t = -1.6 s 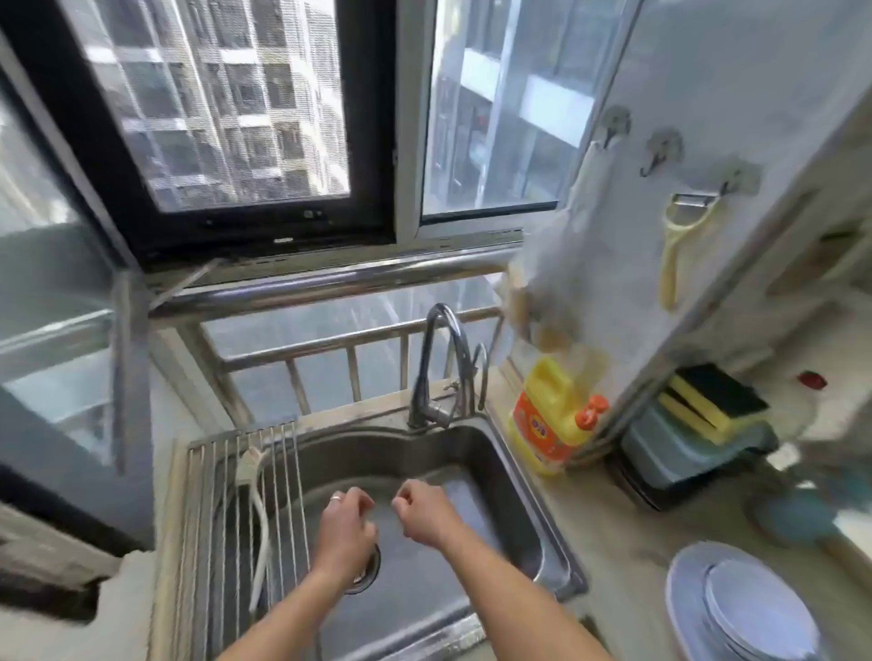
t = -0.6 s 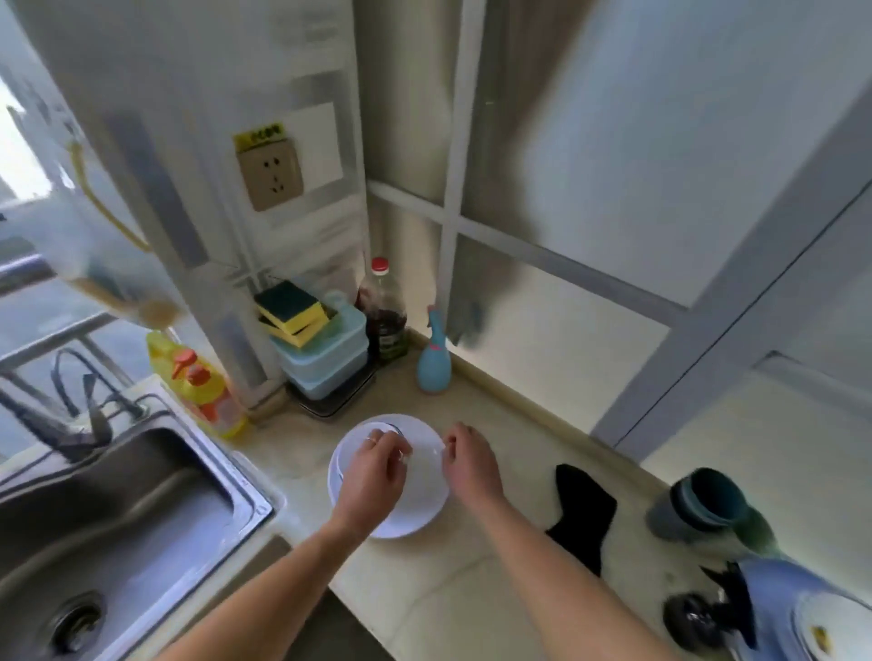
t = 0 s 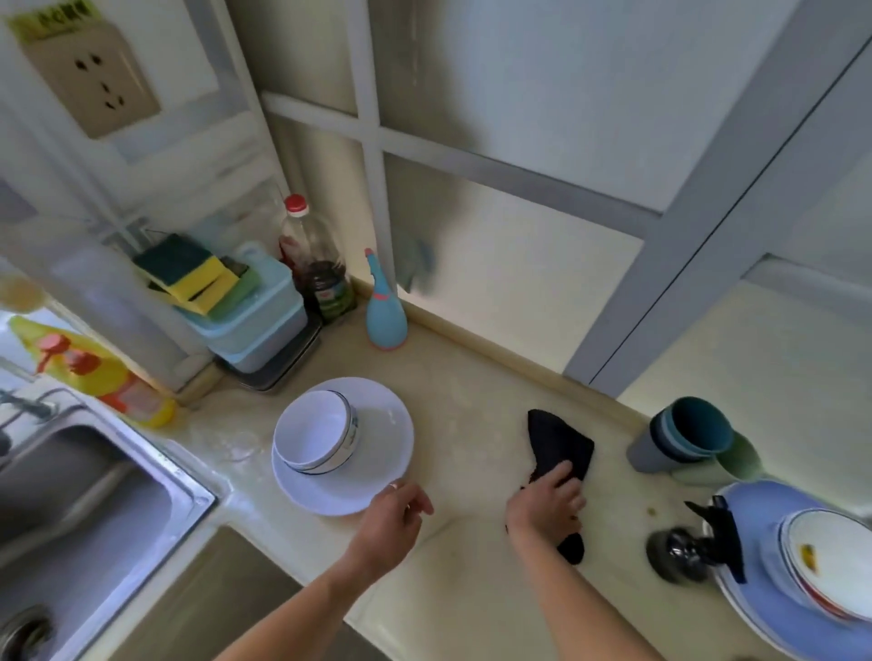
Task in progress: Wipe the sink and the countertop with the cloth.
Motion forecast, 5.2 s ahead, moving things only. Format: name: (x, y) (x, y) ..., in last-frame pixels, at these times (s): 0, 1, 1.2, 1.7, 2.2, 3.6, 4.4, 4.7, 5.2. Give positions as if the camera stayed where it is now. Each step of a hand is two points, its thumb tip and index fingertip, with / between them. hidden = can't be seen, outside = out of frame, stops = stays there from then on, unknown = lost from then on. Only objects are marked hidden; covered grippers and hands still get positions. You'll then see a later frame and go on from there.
black cloth: (559, 470) (223, 547) (228, 489) (203, 495) (169, 552) (173, 579) outside outside outside
left hand: (403, 518)/(427, 514) outside/(108, 628) (89, 656)/(90, 621) (66, 626)/(73, 645) (42, 632)/outside outside outside outside outside
right hand: (526, 488)/(567, 462) (192, 569)/(214, 532) (194, 519)/(214, 478) (169, 508)/(139, 480) (146, 561)/(144, 558) (86, 611)/(93, 604) outside outside outside

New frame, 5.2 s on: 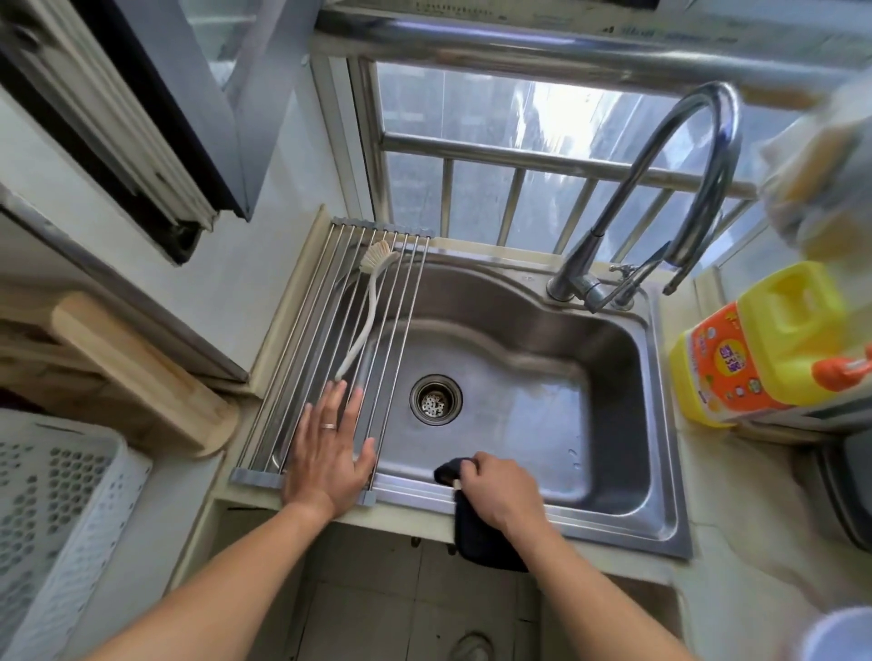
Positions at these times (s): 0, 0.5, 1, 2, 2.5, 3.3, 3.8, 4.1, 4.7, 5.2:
black cloth: (480, 521) (532, 529) (435, 502) (523, 500) (446, 509) (652, 456) (598, 388) (588, 434) (512, 460) (533, 385)
left hand: (370, 440)/(354, 387) (369, 442)/(356, 389) (369, 442)/(359, 386) (369, 440)/(356, 387) (366, 443)/(354, 391) (462, 459)/(449, 444) (466, 458)/(457, 439) (467, 458)/(457, 438) (455, 438)/(450, 433) (440, 449)/(442, 440)
right hand: (470, 461)/(474, 473) (507, 473)/(511, 486) (411, 460)/(408, 467) (502, 486)/(487, 485) (416, 463)/(412, 460) (624, 456)/(622, 424) (580, 384)/(578, 362) (569, 436)/(570, 418) (508, 440)/(489, 439) (506, 399)/(516, 366)

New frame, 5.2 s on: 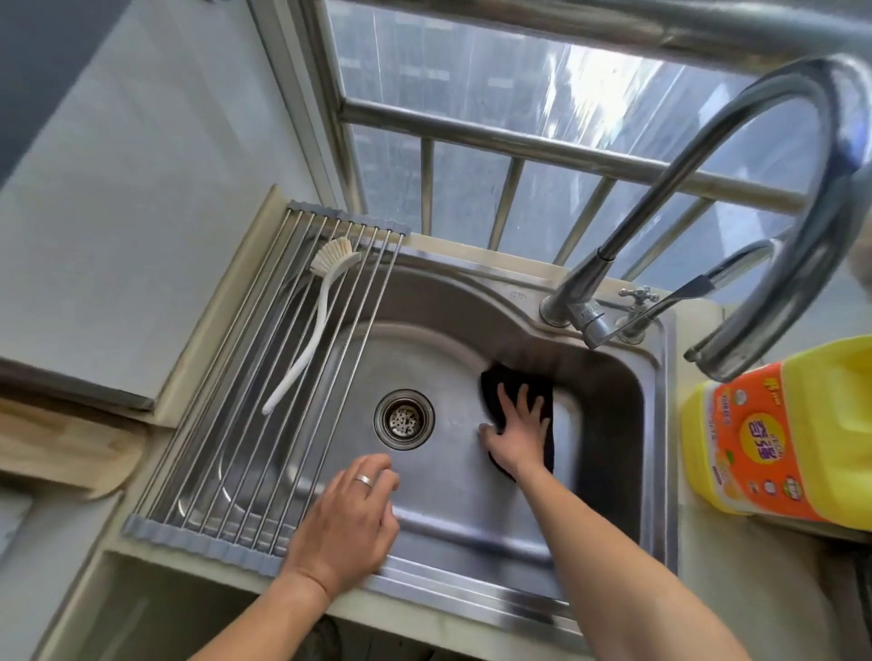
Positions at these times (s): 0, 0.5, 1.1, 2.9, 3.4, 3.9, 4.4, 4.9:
black cloth: (516, 413) (431, 504) (526, 543) (419, 363) (369, 488) (511, 403) (493, 475) (531, 545)
left hand: (385, 507)/(390, 492) (387, 503)/(391, 488) (374, 483)/(378, 480) (363, 352)/(361, 296) (363, 353)/(359, 298) (390, 380)/(405, 339) (402, 495)/(421, 467) (422, 469)/(442, 464)
right hand: (483, 427)/(499, 388) (453, 518)/(409, 509) (511, 514)/(508, 511) (379, 361)/(387, 331) (349, 486)/(319, 477) (505, 411)/(496, 378) (495, 480)/(479, 448) (508, 509)/(513, 510)

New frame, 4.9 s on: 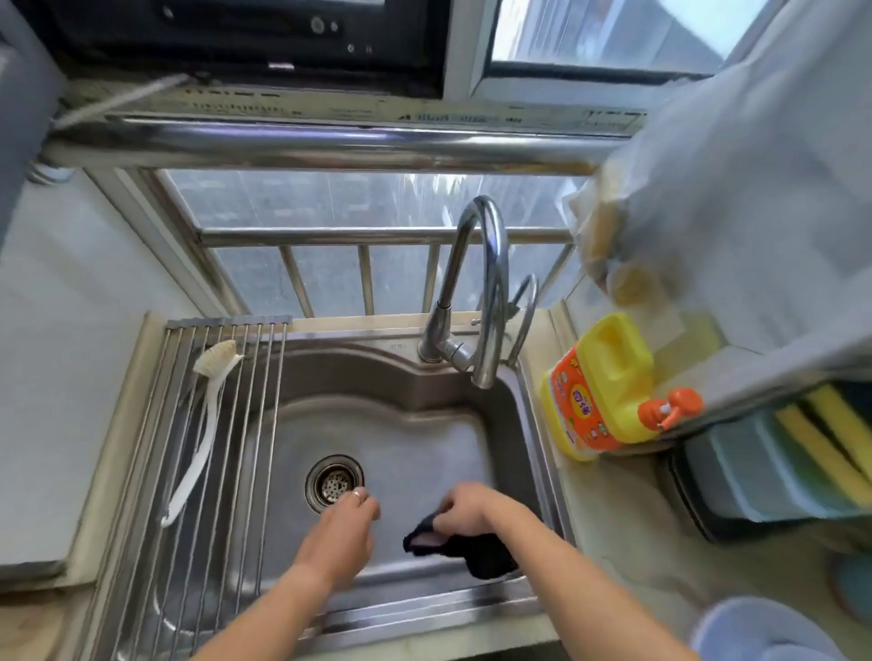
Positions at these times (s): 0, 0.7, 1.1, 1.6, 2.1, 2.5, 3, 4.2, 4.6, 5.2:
black cloth: (466, 548) (566, 556) (487, 598) (580, 582) (590, 554) (583, 584) (542, 508) (552, 530) (576, 589) (649, 510)
left hand: (359, 521)/(377, 510) (385, 584)/(380, 605) (380, 596)/(384, 609) (431, 605)/(431, 603) (494, 566)/(488, 581) (554, 518)/(544, 532) (531, 466)/(500, 457) (552, 523)/(572, 487) (594, 570)/(615, 550) (539, 614)/(532, 593)
right hand: (439, 525)/(446, 525) (529, 553)/(539, 517) (477, 607)/(491, 583) (569, 588)/(596, 561) (564, 538)/(577, 495) (569, 560)/(558, 527) (569, 426)/(620, 445) (579, 444)/(611, 430) (633, 527)/(635, 522) (632, 540)/(623, 504)

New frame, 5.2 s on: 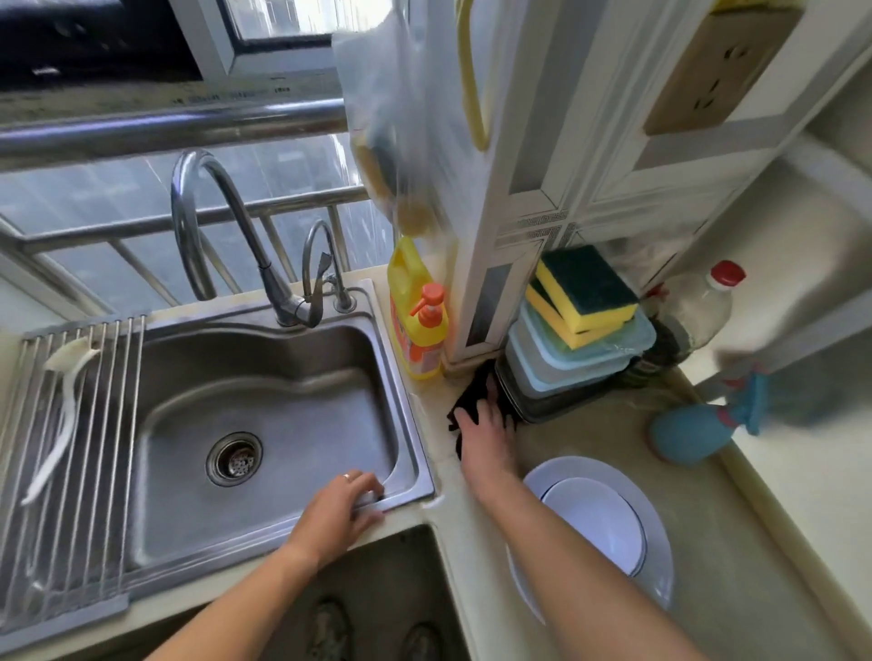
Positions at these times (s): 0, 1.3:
black cloth: (480, 409) (487, 608)
left hand: (386, 512)/(380, 497) (410, 562)/(434, 544)
right hand: (466, 436)/(460, 410) outside/(483, 643)

